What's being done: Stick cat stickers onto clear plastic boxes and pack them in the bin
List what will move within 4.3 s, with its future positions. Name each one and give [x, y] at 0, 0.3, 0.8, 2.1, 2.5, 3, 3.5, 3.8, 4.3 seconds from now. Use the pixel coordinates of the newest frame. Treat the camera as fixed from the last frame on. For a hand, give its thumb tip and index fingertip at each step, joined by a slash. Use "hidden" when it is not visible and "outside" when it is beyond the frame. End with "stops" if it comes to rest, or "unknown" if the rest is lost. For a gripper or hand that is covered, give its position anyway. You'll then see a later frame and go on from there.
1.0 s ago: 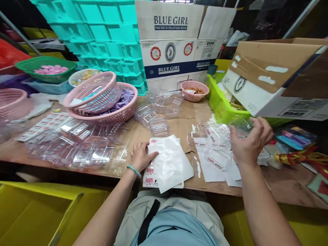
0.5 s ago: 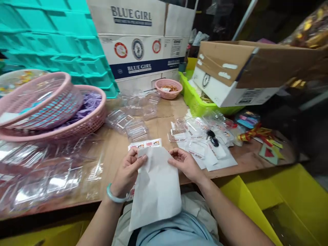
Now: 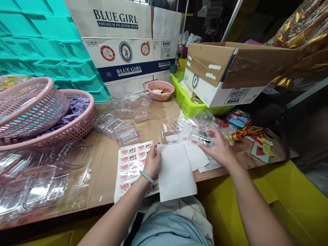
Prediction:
blank white backing sheet: [176, 172] [183, 167] stops
cat sticker sheet: [134, 169] [134, 169] [136, 175] [130, 164] [135, 161] [132, 160] [137, 168] [123, 171] [127, 176]
clear plastic box: [203, 139] [187, 157] [187, 149] stops
cat sticker: hidden hidden hidden hidden hidden [146, 181] [172, 158] [139, 170] [160, 139]
left hand: [164, 151]/[161, 143] [171, 145]/[165, 136] [129, 165]/[124, 158] [136, 176]/[132, 174] [142, 178]/[137, 172] [146, 180]/[139, 173] [135, 189]/[132, 181] [130, 181]/[136, 173] [132, 139]/[135, 134]
right hand: [199, 145]/[206, 132] [188, 159]/[194, 149] [157, 196]/[151, 169] [142, 191]/[139, 185] [147, 186]/[144, 183] [150, 184]/[148, 183] [175, 156]/[176, 157] [147, 170]/[141, 168] [153, 141]/[157, 138]

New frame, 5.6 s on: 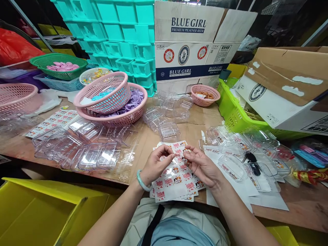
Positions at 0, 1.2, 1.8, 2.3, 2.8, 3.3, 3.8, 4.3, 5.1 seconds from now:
clear plastic box: [169, 131] [175, 123] [176, 129] [175, 149] [175, 164] [175, 164] [173, 166] [174, 167] [210, 181]
cat sticker: [180, 154] [203, 121] [186, 130] [189, 135] [185, 139] [182, 160] [181, 163] [179, 165] [206, 182]
left hand: [176, 154]/[173, 156] [173, 122]/[173, 125] [171, 124]/[172, 129] [172, 144]/[173, 137] [169, 157]/[170, 151] [168, 159]/[169, 150] [168, 160]/[169, 152] [173, 164]/[170, 153] [195, 181]/[194, 168]
right hand: [187, 152]/[187, 147] [183, 134]/[200, 124] [188, 132]/[185, 116] [189, 144]/[189, 133] [179, 171]/[187, 141] [185, 162]/[189, 163] [183, 164]/[188, 165] [182, 163]/[187, 168] [223, 183]/[222, 168]

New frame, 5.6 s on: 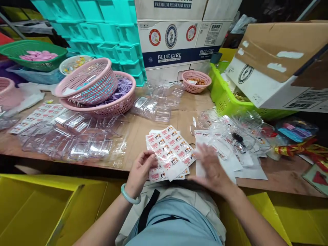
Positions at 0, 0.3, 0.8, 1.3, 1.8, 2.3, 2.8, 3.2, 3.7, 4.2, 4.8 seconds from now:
cat sticker sheet: [171, 152] [169, 155] [167, 156] [167, 151] [167, 148] [163, 155] [165, 158] stops
clear plastic box: [162, 115] [162, 115] [162, 115] [162, 115] [162, 115] [162, 115] [160, 115] [161, 123] [157, 136] [163, 146] [163, 147]
cat sticker: hidden hidden hidden [163, 160] [161, 150] [173, 116] [172, 116] [172, 115] [186, 121] [165, 145] [163, 147]
left hand: [157, 156]/[157, 157] [165, 174]/[164, 180] [164, 178]/[165, 181] [166, 170]/[170, 169] [160, 155]/[165, 154] [159, 137]/[159, 133] [154, 126]/[156, 129] [148, 119]/[156, 120] [152, 131]/[152, 127] [157, 143]/[160, 136] [158, 142]/[160, 137]
right hand: [196, 168]/[199, 152] [178, 181]/[174, 177] [168, 188]/[162, 175] [169, 162]/[166, 161] [168, 159]/[162, 150] [171, 122]/[172, 115] [166, 112]/[159, 101] [165, 123]/[173, 113] [177, 121]/[179, 119] [168, 143]/[169, 146] [164, 145]/[166, 150]

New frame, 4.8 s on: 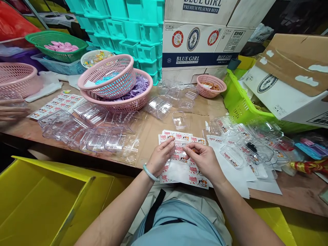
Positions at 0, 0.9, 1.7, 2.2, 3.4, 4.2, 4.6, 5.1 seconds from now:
clear plastic box: [177, 148] [178, 148] [250, 124] hidden hidden hidden hidden hidden
clear plastic box: [179, 122] [179, 122] [179, 122] [179, 122] [179, 122] [180, 120] [179, 145] [178, 150]
cat sticker: hidden hidden hidden hidden [207, 143] [190, 117] [188, 127] [185, 148]
left hand: [175, 142]/[176, 137] [179, 148]/[175, 138] [182, 156]/[174, 142] [174, 151]/[171, 146] [174, 164]/[169, 152] [176, 140]/[177, 138] [171, 133]/[179, 134] [174, 145]/[178, 141]
right hand: [183, 147]/[183, 151] [187, 147]/[188, 146] [244, 124]/[256, 120] [185, 177]/[181, 158] [212, 143]/[204, 138] [187, 119]/[190, 114] [189, 146]/[186, 146] [188, 146]/[189, 149]

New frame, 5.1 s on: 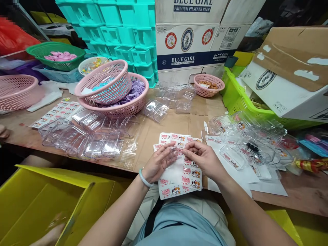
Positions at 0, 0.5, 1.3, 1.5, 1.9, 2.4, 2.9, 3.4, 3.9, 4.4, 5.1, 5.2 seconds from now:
cat sticker sheet: [182, 167] [182, 167] [182, 167] [182, 167] [180, 162] [181, 160] [196, 161] [193, 164] [190, 162] [183, 157] [177, 155] [177, 155]
clear plastic box: [175, 153] [175, 152] [181, 150] [186, 150] [206, 106] [200, 113] [207, 112] stops
cat sticker: [180, 152] [178, 153] [183, 151] [190, 153] hidden hidden hidden hidden hidden hidden hidden hidden
cat sticker: hidden hidden hidden hidden hidden hidden hidden hidden [183, 144] [204, 137] [193, 111] [194, 112]
left hand: [171, 148]/[175, 143] [171, 148]/[175, 143] [178, 152]/[176, 144] [181, 155]/[179, 145] [172, 147]/[167, 137] [171, 149]/[170, 148] [182, 151]/[178, 145] [186, 158]/[188, 156] [181, 160]/[183, 153] [171, 160]/[168, 148] [170, 140]/[171, 137] [174, 141]/[176, 139]
right hand: [183, 149]/[185, 152] [180, 150]/[183, 155] [190, 146]/[193, 144] [188, 152]/[194, 138] [204, 114]/[211, 101] [194, 119]/[194, 112] [187, 150]/[187, 142] [183, 156]/[181, 146] [186, 149]/[182, 143] [207, 137]/[204, 134] [187, 113]/[190, 109] [180, 102]/[190, 92]

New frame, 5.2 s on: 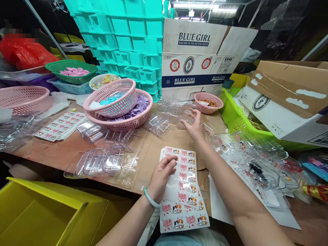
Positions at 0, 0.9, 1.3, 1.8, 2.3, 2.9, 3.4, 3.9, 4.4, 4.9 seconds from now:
cat sticker sheet: [179, 176] [180, 183] [180, 183] [180, 183] [180, 183] [180, 183] [180, 183] [176, 180] [176, 186] [182, 186]
clear plastic box: [187, 118] [179, 153] [177, 169] [177, 170] [176, 169] [175, 168] [178, 169] [147, 152] stops
cat sticker: [196, 130] [204, 150] [195, 159] [183, 170] [180, 172] [179, 170] [180, 174] [148, 155] stops
left hand: [177, 159]/[178, 157] [172, 153]/[179, 152] [172, 165]/[174, 157] [168, 164]/[171, 160] [168, 164]/[172, 160] [175, 171]/[173, 162] [173, 176]/[172, 163] [158, 168]/[154, 159] [166, 174]/[164, 169] [172, 171]/[178, 167]
right hand: [182, 120]/[191, 111] [186, 170]/[208, 154] [184, 165]/[191, 156] [188, 168]/[190, 169] [184, 169]/[187, 171] [183, 170]/[186, 174] [188, 164]/[185, 154] [175, 207]/[170, 189] [178, 217]/[172, 195] [174, 168]/[168, 160]

